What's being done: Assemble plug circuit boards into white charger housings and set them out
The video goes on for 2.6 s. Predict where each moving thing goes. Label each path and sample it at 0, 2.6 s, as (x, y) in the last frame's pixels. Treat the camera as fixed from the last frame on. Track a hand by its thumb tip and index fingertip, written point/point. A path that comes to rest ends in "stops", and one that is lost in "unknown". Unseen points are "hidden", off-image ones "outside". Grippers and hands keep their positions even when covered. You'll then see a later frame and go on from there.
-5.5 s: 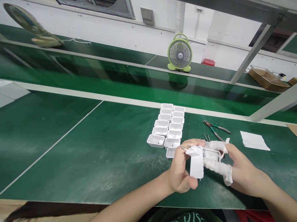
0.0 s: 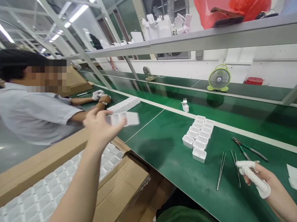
row of white charger housings: (123, 119) (215, 139)
left hand: (141, 113)/(133, 104) (127, 128)/(109, 112)
right hand: (243, 169)/(241, 174) (250, 166)/(247, 161)

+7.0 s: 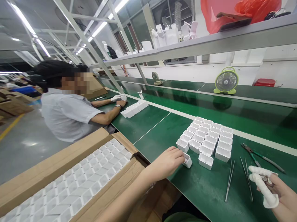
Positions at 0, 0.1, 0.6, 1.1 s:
white charger housing: (187, 160) (193, 161) (195, 151) (194, 148)
left hand: (180, 158)/(184, 163) (185, 160)/(188, 165) (197, 159)/(200, 157) (201, 158)/(206, 161)
right hand: (257, 187)/(255, 176) (256, 187)/(254, 175) (252, 181)/(250, 173) (252, 179)/(249, 170)

